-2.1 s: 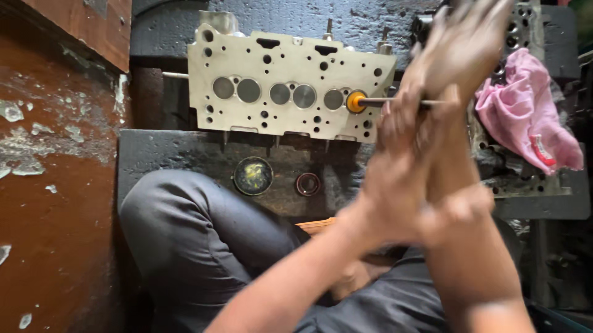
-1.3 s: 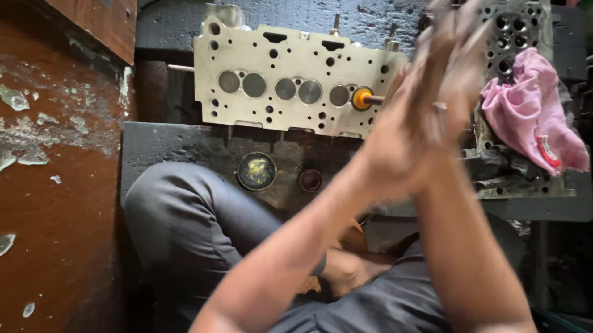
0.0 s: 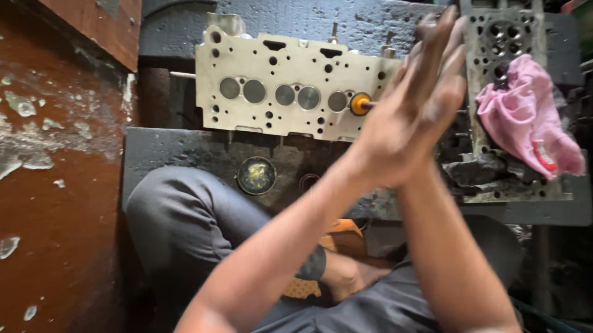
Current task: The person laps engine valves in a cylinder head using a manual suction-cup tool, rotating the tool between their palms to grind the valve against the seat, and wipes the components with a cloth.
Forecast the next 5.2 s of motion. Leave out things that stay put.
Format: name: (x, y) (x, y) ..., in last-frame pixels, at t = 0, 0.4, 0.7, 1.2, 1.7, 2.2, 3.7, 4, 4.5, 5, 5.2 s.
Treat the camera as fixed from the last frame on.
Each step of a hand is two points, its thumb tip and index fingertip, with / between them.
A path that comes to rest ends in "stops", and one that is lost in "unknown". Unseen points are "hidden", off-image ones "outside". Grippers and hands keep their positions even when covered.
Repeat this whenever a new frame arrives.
valve lapping stick with orange suction cup: (367, 105) (422, 117) (427, 107) (416, 89) (415, 93) (425, 105) (411, 96) (414, 99) (418, 106) (415, 101) (410, 102)
left hand: (451, 112)/(425, 47) (444, 106)/(441, 89) (438, 116)/(437, 100) (420, 103)/(422, 90) (416, 103)/(420, 92) (419, 111)/(448, 98) (415, 114)/(415, 99) (411, 109)/(434, 95) (409, 119)/(426, 105) (402, 106)/(432, 97) (407, 108)/(429, 101)
right hand: (421, 85)/(411, 59) (386, 141)/(383, 132) (278, 196)/(276, 173) (286, 203)/(278, 179) (391, 173)/(388, 105) (379, 162)/(381, 103) (368, 156)/(373, 111) (371, 156)/(374, 109) (374, 161)/(364, 119) (379, 153)/(376, 108) (372, 158)/(373, 112)

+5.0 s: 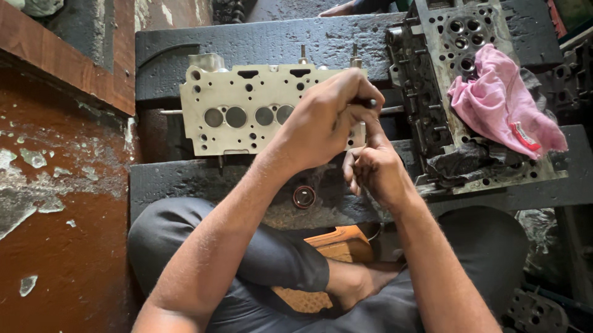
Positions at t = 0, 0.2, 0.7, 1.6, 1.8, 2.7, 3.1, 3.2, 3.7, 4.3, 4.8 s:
valve lapping stick with orange suction cup: (364, 103) (357, 104) (361, 106) (330, 113) (351, 115) (334, 107) (330, 112) (322, 109) (356, 114) (339, 111) (326, 107)
left hand: (355, 108)/(376, 96) (358, 109)/(372, 100) (362, 105)/(370, 102) (404, 64)/(385, 1) (432, 140)/(381, 60) (408, 91)/(389, 17) (390, 68)/(394, 21) (378, 69)/(376, 15) (435, 144)/(412, 76) (402, 84)/(357, 26) (404, 102)/(370, 38)
right hand: (356, 154)/(351, 115) (351, 159)/(349, 118) (380, 161)/(379, 94) (357, 101)/(334, 99) (363, 97)/(344, 93) (348, 148)/(334, 131) (363, 109)/(352, 93) (360, 112)/(349, 95) (384, 76)/(376, 57) (368, 110)/(363, 86) (371, 107)/(371, 77)

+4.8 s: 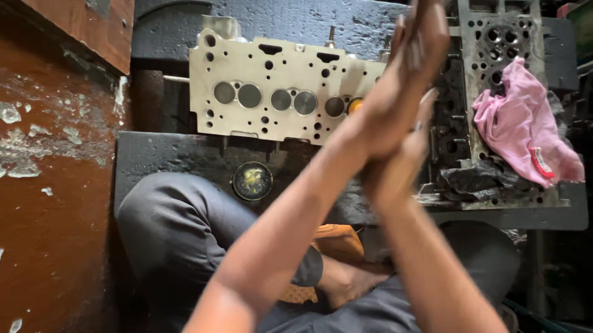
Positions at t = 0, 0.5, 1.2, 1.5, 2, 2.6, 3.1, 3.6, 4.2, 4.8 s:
valve lapping stick with orange suction cup: (356, 106) (380, 110) (403, 110) (405, 122) (394, 117) (419, 123) (397, 113) (396, 111) (397, 114) (387, 113)
left hand: (459, 119)/(430, 35) (461, 164)/(427, 83) (376, 87)/(361, 58) outside outside outside (302, 3)/outside (309, 8)/(298, 3) (311, 9)/(298, 1) (315, 11)/(302, 4)
right hand: (406, 114)/(409, 79) (425, 81)/(433, 46) (458, 98)/(461, 58) (442, 131)/(434, 111) (416, 134)/(431, 125) (439, 108)/(429, 101) (421, 128)/(431, 119) (389, 117)/(413, 113) (433, 136)/(431, 134) (434, 127)/(425, 121)

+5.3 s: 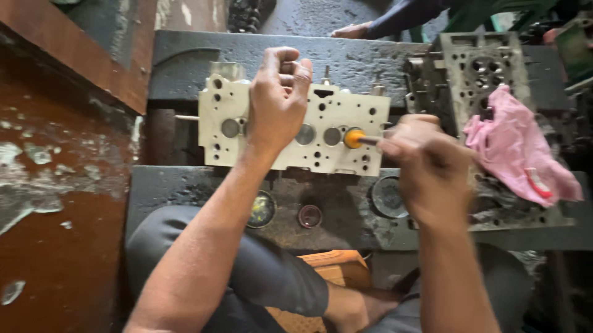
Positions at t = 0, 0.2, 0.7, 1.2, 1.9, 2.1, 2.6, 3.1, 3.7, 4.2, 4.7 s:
valve lapping stick with orange suction cup: (369, 140) (371, 140) (373, 139) (374, 145) (372, 143) (372, 143) (357, 143) (344, 143) (364, 142) (352, 141) (341, 140)
left hand: (306, 65)/(295, 58) (306, 63)/(296, 58) (306, 62)/(296, 56) (308, 66)/(297, 60) (422, 106)/(424, 40) (463, 215)/(435, 106) (425, 112)/(419, 41) (421, 128)/(410, 60) (447, 197)/(397, 97) (402, 97)/(381, 31) (434, 119)/(401, 48)
right hand: (405, 156)/(397, 150) (404, 158)/(393, 146) (389, 145)/(387, 144) (400, 141)/(396, 159) (413, 134)/(411, 90) (462, 89)/(440, 58) (409, 136)/(402, 103) (431, 120)/(422, 82) (431, 82)/(441, 53) (392, 130)/(389, 95) (431, 137)/(409, 94)

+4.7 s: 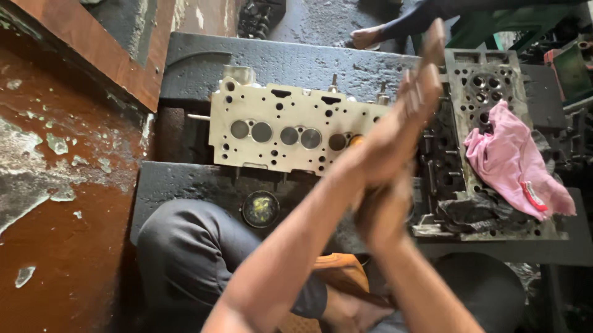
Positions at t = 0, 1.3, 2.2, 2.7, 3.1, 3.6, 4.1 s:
valve lapping stick with orange suction cup: (357, 142) (399, 143) (412, 154) (409, 153) (404, 145) (411, 143) (400, 145)
left hand: (450, 124)/(422, 56) (437, 153)/(428, 121) (422, 156)/(419, 145) (413, 156)/(411, 148) (398, 150)/(413, 146) (394, 147)/(422, 142) (417, 151)/(417, 138)
right hand: (445, 145)/(425, 101) (375, 174)/(382, 164) (286, 232)/(284, 208) (363, 213)/(357, 190) (397, 200)/(387, 152) (400, 200)/(387, 149) (388, 199)/(382, 144)

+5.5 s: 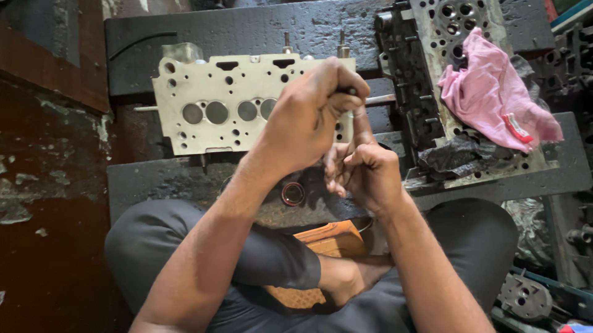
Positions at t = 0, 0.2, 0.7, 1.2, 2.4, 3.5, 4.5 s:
valve lapping stick with orange suction cup: (348, 93) (343, 99) (359, 95) (348, 106) (369, 108) (349, 109) (303, 112)
pink cloth: (493, 94) (493, 94) (493, 94) (493, 94) (474, 81) (473, 89) (439, 107)
left hand: (341, 95)/(357, 90) (377, 112)/(346, 94) (364, 98)/(375, 87) (371, 111)/(351, 95) (362, 111)/(375, 99) (345, 114)/(353, 104) (371, 109)/(342, 21)
right hand: (352, 159)/(342, 102) (344, 161)/(333, 111) (351, 153)/(339, 113) (347, 154)/(333, 127) (470, 105)/(472, 91) (455, 107)/(465, 106) (413, 55)/(384, 9)

